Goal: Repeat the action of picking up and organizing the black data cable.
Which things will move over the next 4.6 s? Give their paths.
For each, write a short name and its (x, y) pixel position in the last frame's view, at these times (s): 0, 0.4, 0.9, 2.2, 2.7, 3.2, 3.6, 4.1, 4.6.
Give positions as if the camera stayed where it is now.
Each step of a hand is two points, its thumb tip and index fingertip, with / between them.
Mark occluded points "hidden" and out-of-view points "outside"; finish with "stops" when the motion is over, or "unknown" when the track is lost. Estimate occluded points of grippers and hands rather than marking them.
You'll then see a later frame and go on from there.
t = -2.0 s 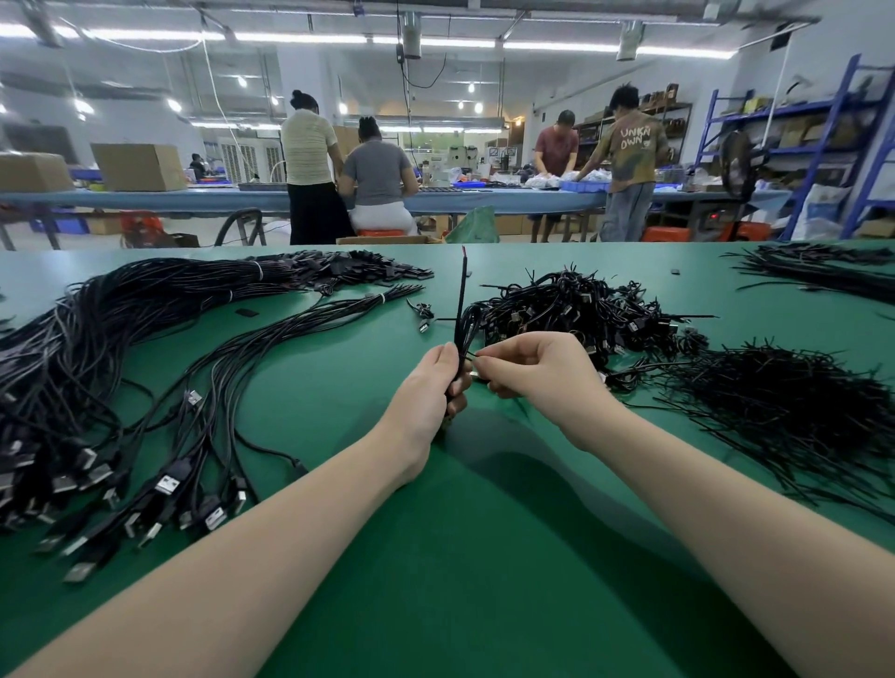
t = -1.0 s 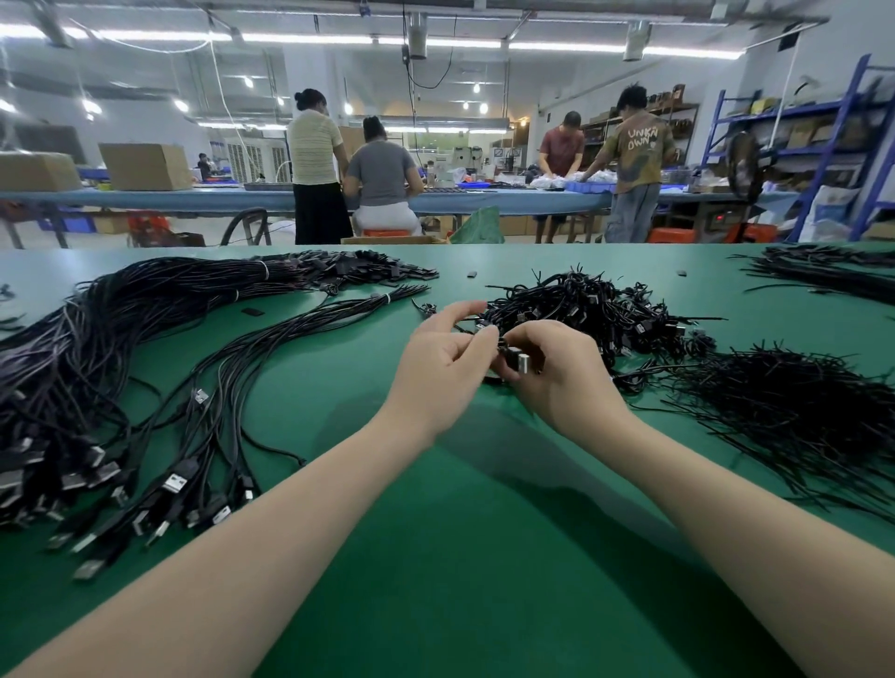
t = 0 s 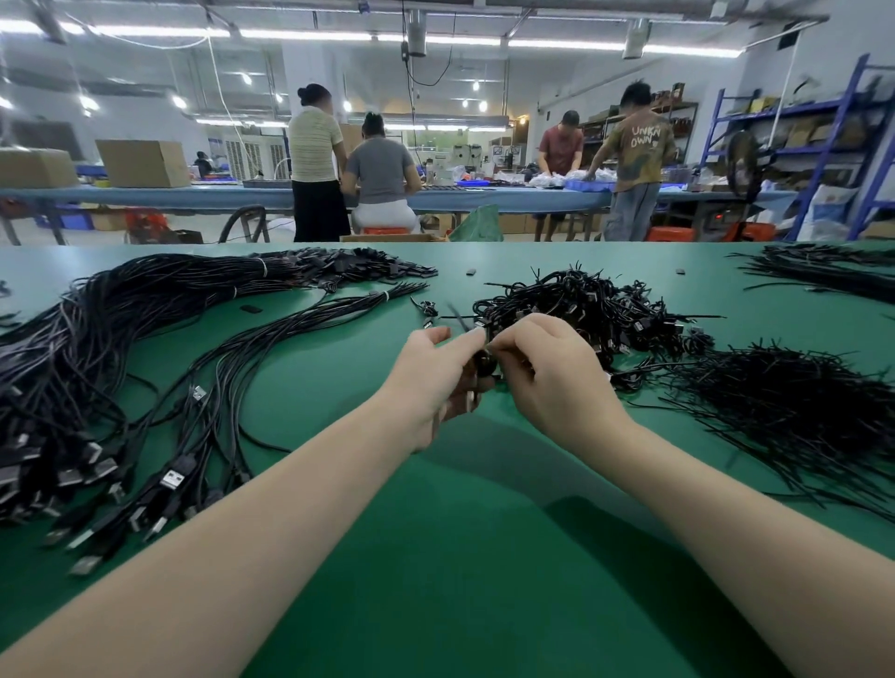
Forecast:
black twist tie: (470, 333) (497, 342) (468, 398) hidden hidden hidden hidden hidden hidden
black USB cable: hidden hidden hidden (160, 375) (46, 214) (285, 308) (453, 316) (414, 349) (422, 292)
left hand: (482, 329)/(477, 339) (488, 368)/(509, 327) (471, 332)/(452, 332) (170, 357)/(168, 374) (18, 106)/(16, 126) (329, 286)/(342, 306) (406, 273)/(412, 267) (339, 172)/(368, 182) (399, 213)/(434, 249)
right hand: (503, 344)/(499, 345) (518, 338)/(510, 332) (495, 349)/(494, 355) (152, 437)/(149, 395) (157, 433)/(153, 405) (337, 319)/(330, 249) (518, 243)/(510, 263) (415, 350)/(396, 378) (424, 266)/(402, 289)

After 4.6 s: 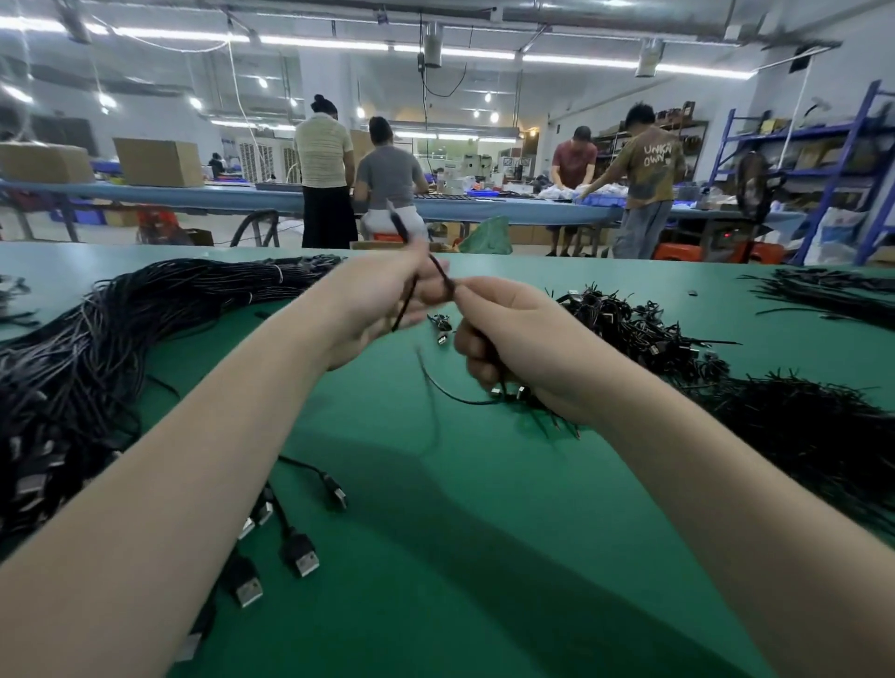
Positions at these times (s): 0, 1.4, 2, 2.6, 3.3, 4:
black USB cable: (447, 315) (411, 271) (443, 333) (459, 337) (524, 408) (474, 392)
left hand: (427, 236)/(461, 272) (399, 201)/(452, 219) (451, 270)/(473, 296) (466, 281)/(485, 310) (485, 430)/(494, 433) (473, 392)/(454, 422)
right hand: (452, 290)/(430, 312) (426, 320)/(407, 352) (454, 322)/(450, 336) (438, 336)/(461, 372) (532, 410)/(540, 415) (754, 426)/(788, 413)

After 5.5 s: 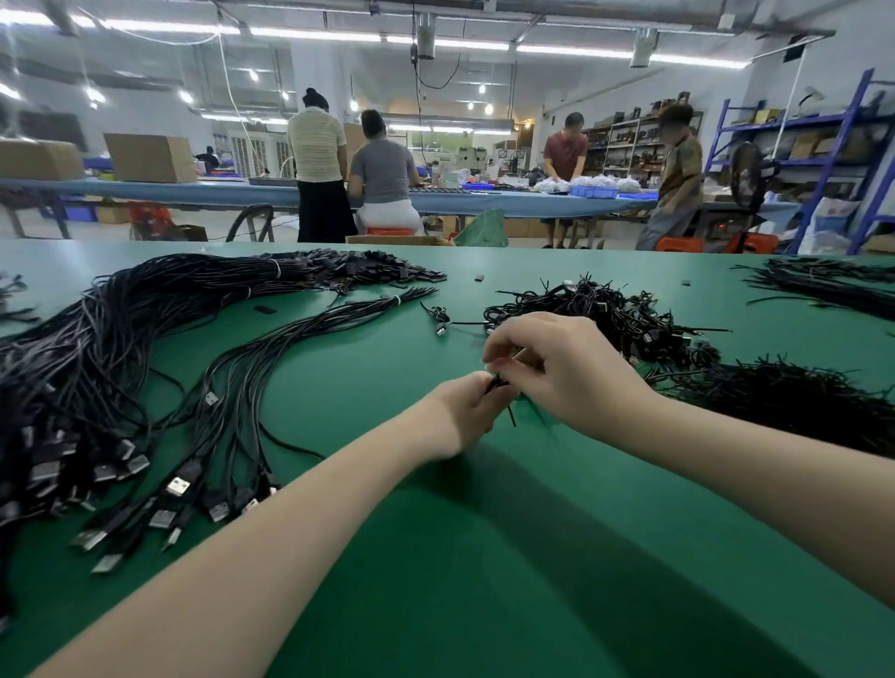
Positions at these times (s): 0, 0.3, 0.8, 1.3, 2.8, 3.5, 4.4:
black USB cable: (495, 384) (517, 390) (472, 361) (476, 373) (486, 368) (483, 391) (481, 380)
black twist tie: (508, 403) (522, 378) (480, 317) (479, 367) (493, 360) (472, 325) (490, 376)
left hand: (511, 388)/(494, 406) (524, 400)/(500, 390) (473, 356)/(479, 380) (468, 360)/(477, 371) (473, 349)/(505, 344) (490, 352)/(467, 323) (482, 348)/(488, 374)
right hand: (497, 363)/(488, 358) (518, 371)/(531, 351) (477, 371)/(505, 377) (470, 384)/(474, 384) (504, 367)/(504, 368) stops

